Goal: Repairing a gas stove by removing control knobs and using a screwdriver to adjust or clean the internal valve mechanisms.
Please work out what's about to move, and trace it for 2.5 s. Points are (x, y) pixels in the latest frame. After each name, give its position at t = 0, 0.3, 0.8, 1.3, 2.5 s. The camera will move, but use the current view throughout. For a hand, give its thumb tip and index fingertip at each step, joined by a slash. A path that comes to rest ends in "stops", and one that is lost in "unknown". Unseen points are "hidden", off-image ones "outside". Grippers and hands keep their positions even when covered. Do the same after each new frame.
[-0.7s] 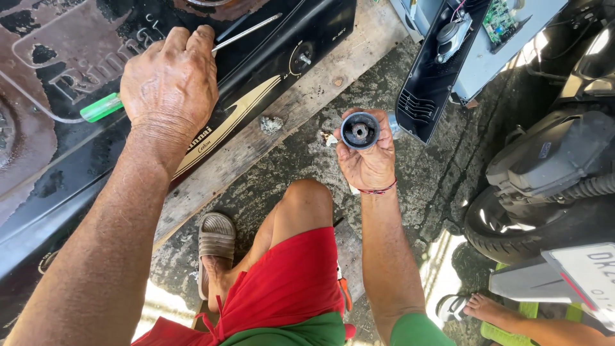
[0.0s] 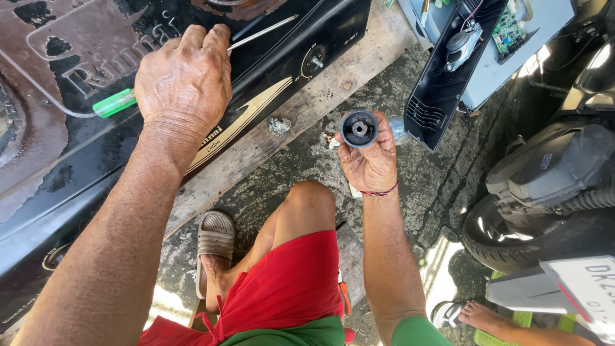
round black stove knob: (359, 129) (354, 116) (357, 118) (360, 121) (333, 70)
right hand: (367, 141)/(369, 121) (361, 129)/(364, 114) (372, 130)/(363, 114) (373, 130)/(360, 125) (336, 80)/(342, 69)

